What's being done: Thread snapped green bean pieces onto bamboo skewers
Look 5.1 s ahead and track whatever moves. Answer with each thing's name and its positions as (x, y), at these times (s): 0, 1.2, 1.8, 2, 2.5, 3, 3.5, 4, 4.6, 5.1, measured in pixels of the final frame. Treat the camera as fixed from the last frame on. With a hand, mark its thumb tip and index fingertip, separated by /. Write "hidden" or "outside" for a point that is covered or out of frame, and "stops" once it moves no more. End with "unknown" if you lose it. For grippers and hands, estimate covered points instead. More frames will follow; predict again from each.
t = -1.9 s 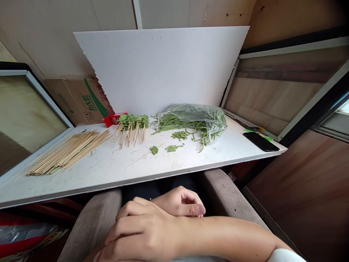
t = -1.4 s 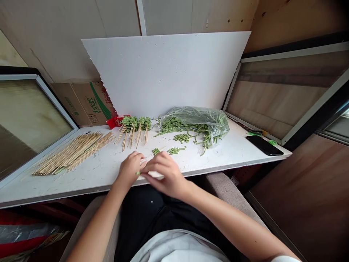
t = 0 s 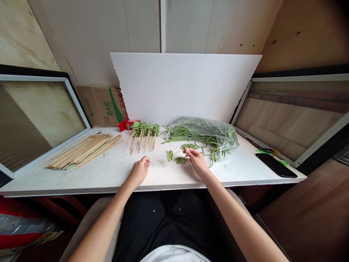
right hand: (187, 150)/(184, 151) (185, 151)/(183, 152) (186, 150)/(184, 152) (186, 150)/(184, 152) (185, 150)/(183, 151) (185, 150)/(184, 151) (183, 151)/(182, 154) (185, 148)/(181, 152) (182, 161)/(180, 161) (184, 156)/(181, 158)

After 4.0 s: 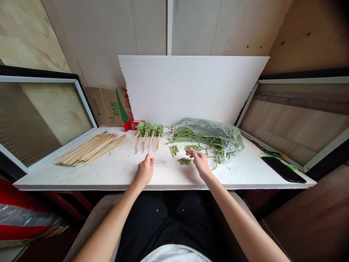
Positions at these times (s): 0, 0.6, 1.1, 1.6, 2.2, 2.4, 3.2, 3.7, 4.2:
snapped green bean piece: hidden (183, 162) (187, 160) (193, 150) (191, 151) stops
right hand: (190, 149)/(185, 153) (187, 162)/(184, 162) (189, 157)/(185, 159) (194, 150)/(192, 152) stops

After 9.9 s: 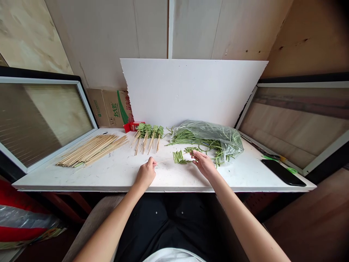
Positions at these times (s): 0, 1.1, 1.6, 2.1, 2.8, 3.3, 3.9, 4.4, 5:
right hand: (194, 151)/(191, 152) (191, 153)/(190, 154) (189, 154)/(189, 159) (192, 152)/(190, 153) (194, 153)/(192, 153) (194, 152)/(190, 154) stops

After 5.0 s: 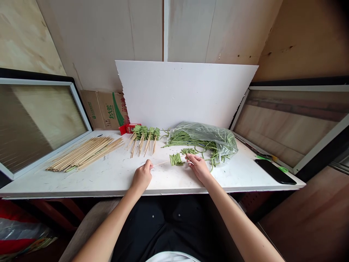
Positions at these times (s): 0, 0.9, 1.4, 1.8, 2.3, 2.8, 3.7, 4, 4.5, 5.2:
snapped green bean piece: hidden hidden (182, 163) (187, 156) (188, 156) (187, 156) (187, 157) stops
right hand: (188, 154)/(186, 155) (185, 154)/(182, 157) (185, 163)/(181, 163) (188, 155)/(187, 154) (189, 155)/(187, 155) (189, 155)/(187, 154) (189, 155)/(186, 155) (189, 154)/(187, 157) (189, 155)/(186, 157) (187, 157)/(185, 160)

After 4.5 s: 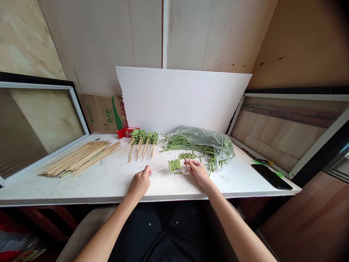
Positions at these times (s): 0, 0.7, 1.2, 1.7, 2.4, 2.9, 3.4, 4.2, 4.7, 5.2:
bamboo skewer with green bean pieces: (171, 166) (171, 167) (169, 162) (169, 163) (171, 164) (171, 165) (171, 166) (171, 166) (168, 159) (168, 159)
snapped green bean piece: (178, 172) (178, 172) (178, 172) (178, 172) (178, 172) (178, 172) (178, 172) (178, 172) (178, 172) (182, 165)
right hand: (187, 160)/(184, 162) (185, 162)/(183, 164) (181, 164)/(180, 167) (184, 162)/(185, 157) (187, 159)/(185, 160) (187, 159)/(184, 161) (187, 160)/(184, 162) (183, 160)/(181, 164) (180, 166)/(178, 161) (183, 163)/(182, 165)

